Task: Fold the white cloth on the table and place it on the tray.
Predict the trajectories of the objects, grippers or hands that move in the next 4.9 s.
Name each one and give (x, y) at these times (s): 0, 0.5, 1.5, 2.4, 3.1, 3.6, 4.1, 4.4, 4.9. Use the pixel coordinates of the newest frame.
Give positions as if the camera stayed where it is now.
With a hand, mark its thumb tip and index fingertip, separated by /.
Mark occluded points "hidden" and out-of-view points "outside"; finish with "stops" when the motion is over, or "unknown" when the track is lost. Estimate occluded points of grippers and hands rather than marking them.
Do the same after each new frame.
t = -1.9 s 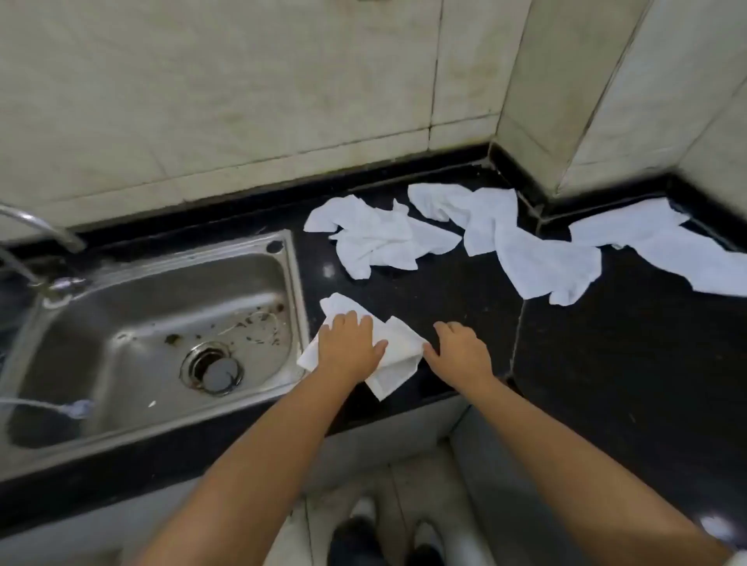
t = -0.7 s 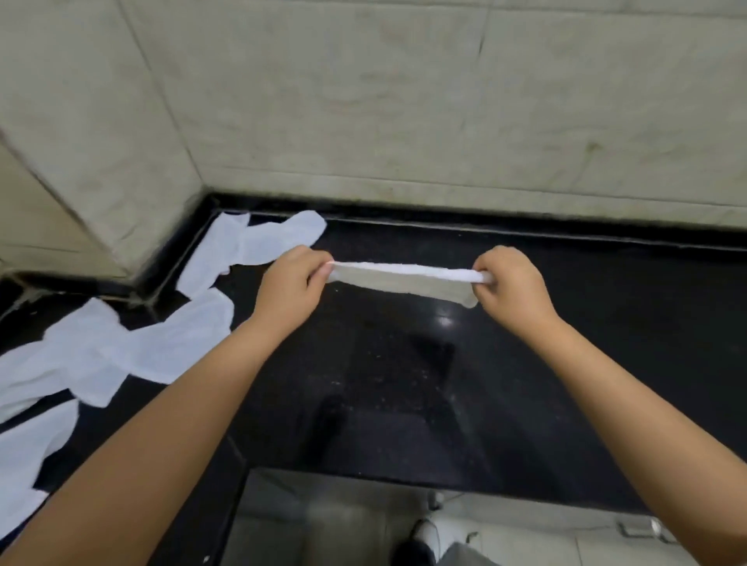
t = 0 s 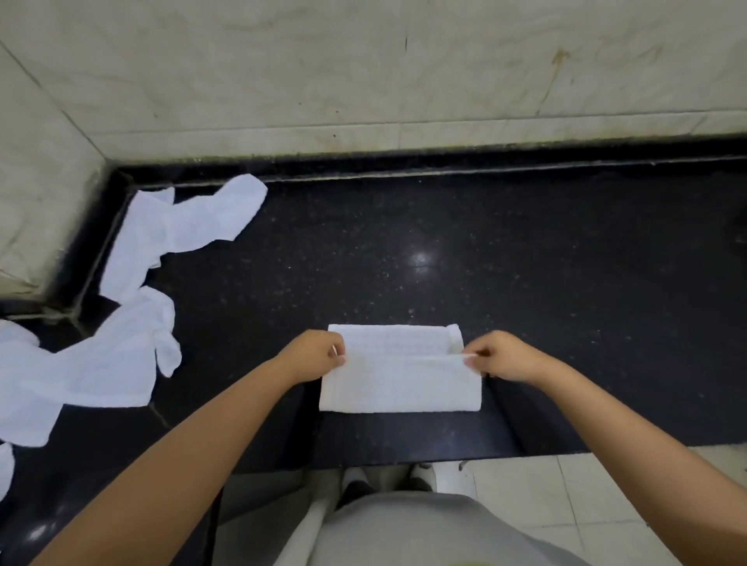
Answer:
white cloth: (400, 371) (397, 359) (395, 346) (398, 348) (350, 340) (351, 339) (351, 345) (346, 343) (357, 343)
left hand: (344, 355)/(343, 355) (342, 318)/(343, 318) (336, 377)/(338, 380) (357, 350)/(344, 314) (275, 365)/(265, 345) (281, 380)/(280, 371) (273, 381)/(272, 373) (306, 331)/(301, 315) (334, 306)/(335, 311)
right hand: (468, 360)/(468, 370) (461, 321)/(451, 323) (468, 398)/(467, 386) (467, 364)/(472, 368) (332, 354)/(330, 353) (389, 315)/(384, 314) (330, 356)/(336, 356) (354, 346)/(370, 340) (393, 317)/(390, 321)

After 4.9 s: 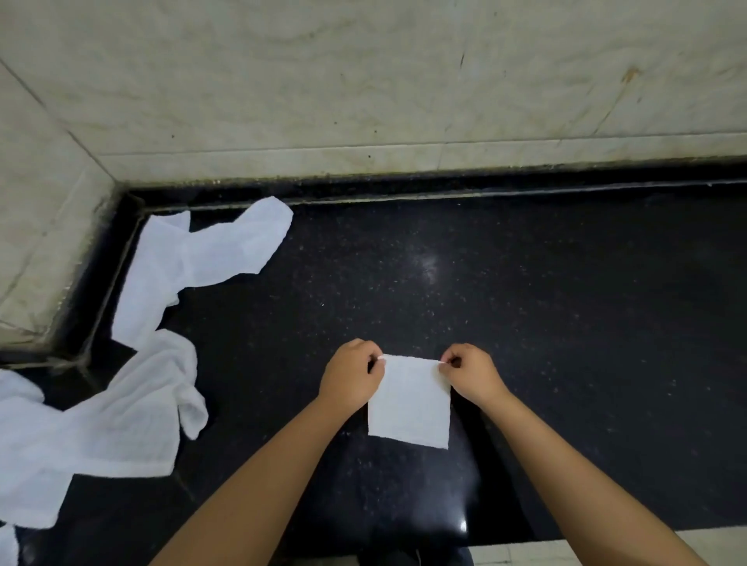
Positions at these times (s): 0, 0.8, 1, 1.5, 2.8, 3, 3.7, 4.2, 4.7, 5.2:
white cloth: (410, 400) (660, 435) outside outside outside outside outside hidden hidden hidden
left hand: (378, 353)/(378, 357) (617, 405)/(622, 398) outside outside outside outside outside unknown
right hand: (444, 364)/(439, 368) (714, 440)/(704, 440) outside outside outside outside outside unknown

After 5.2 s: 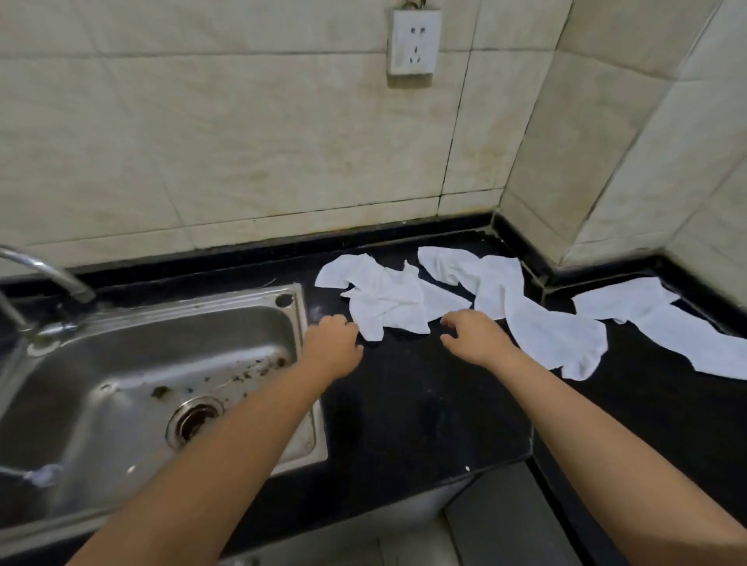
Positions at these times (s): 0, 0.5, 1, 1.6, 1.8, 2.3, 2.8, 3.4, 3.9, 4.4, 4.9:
white cloth: (388, 301) (388, 301) (414, 295) (441, 352) (437, 346) (478, 360) outside outside outside outside outside
left hand: (361, 341)/(349, 330) (376, 313)/(365, 300) (378, 302)/(380, 294) (449, 314)/(464, 312) (444, 304)/(450, 305) (505, 318)/(484, 325) outside outside (739, 529)/(721, 525) outside/(740, 535) (732, 525)/(742, 535)
right hand: (443, 334)/(443, 325) (418, 294)/(429, 286) (447, 315)/(444, 315) (481, 384)/(486, 397) (481, 374)/(481, 383) (541, 379)/(542, 392) outside outside outside outside outside

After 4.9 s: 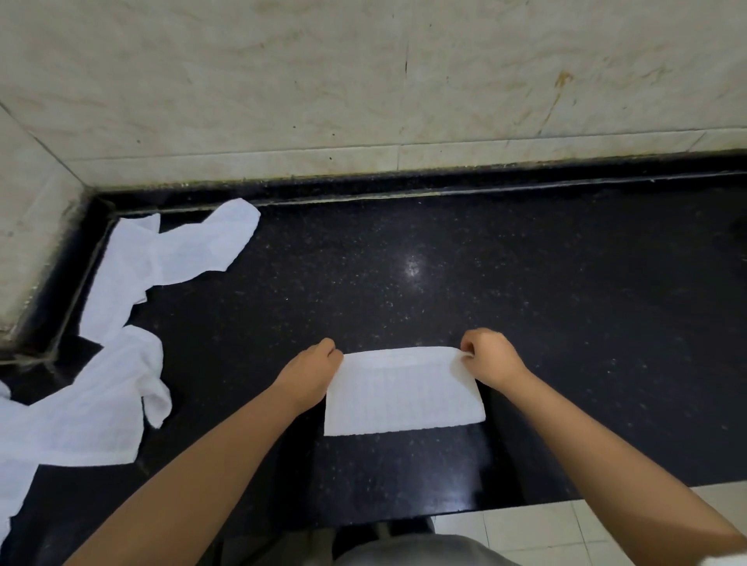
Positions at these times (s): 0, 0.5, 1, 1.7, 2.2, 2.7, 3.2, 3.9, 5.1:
white cloth: (403, 391) (402, 369) (402, 386) (399, 389) (399, 390) (361, 388) (360, 389) (363, 388) outside
left hand: (330, 358)/(340, 351) (337, 391)/(323, 405) (362, 383)/(349, 346) (362, 388)/(346, 351) (359, 386)/(344, 350) (249, 405)/(236, 380) (261, 412)/(256, 385) (350, 470)/(343, 443) outside
right hand: (474, 352)/(464, 351) (489, 391)/(479, 385) (469, 401)/(486, 398) (476, 410)/(474, 410) (467, 402)/(483, 388) (340, 417)/(333, 407) (333, 416)/(327, 406) (397, 416)/(383, 399) outside

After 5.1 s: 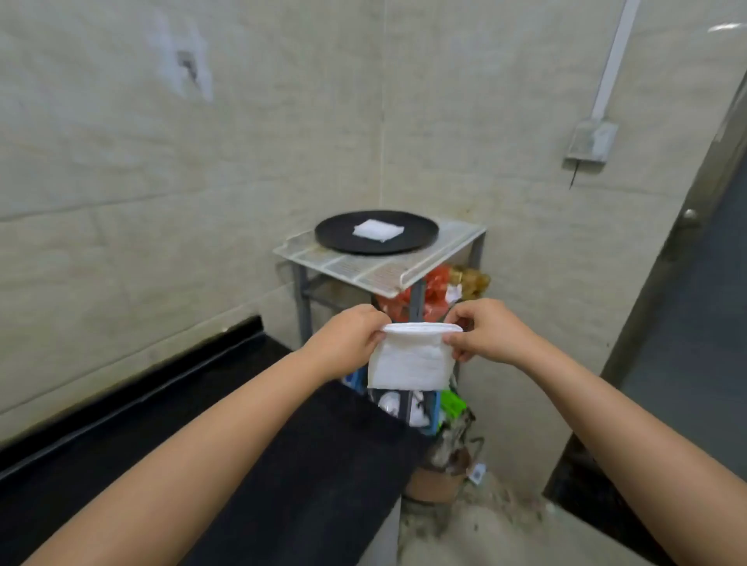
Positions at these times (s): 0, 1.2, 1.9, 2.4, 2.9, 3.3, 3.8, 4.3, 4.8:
white cloth: (413, 356) (377, 226) (393, 223) hidden hidden hidden hidden hidden hidden
left hand: (381, 325)/(380, 333) (377, 232)/(373, 230) (359, 227)/(348, 225) (195, 519)/outside unknown
right hand: (444, 336)/(446, 337) (397, 225)/(388, 228) (381, 219)/(372, 220) (255, 382)/(198, 375) unknown

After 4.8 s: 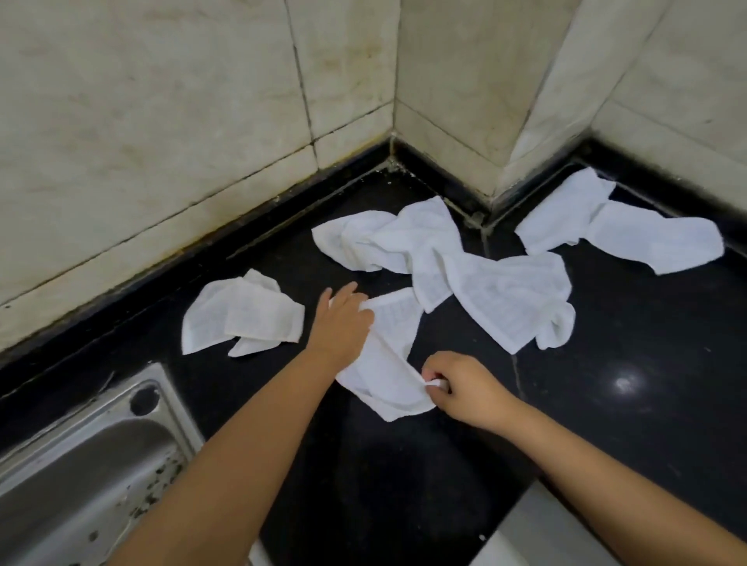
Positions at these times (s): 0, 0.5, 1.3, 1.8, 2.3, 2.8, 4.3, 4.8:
white cloth: (388, 356) (614, 411) outside outside outside outside outside outside
left hand: (364, 316)/(368, 312) (537, 309)/(536, 316) (728, 538)/(717, 531) (717, 464)/(702, 457) (698, 456)/(692, 437) outside (712, 463)/(700, 412) (655, 454)/(622, 406)
right hand: (427, 384)/(429, 390) (736, 427)/(725, 427) outside outside outside outside outside (692, 497)/(686, 490)

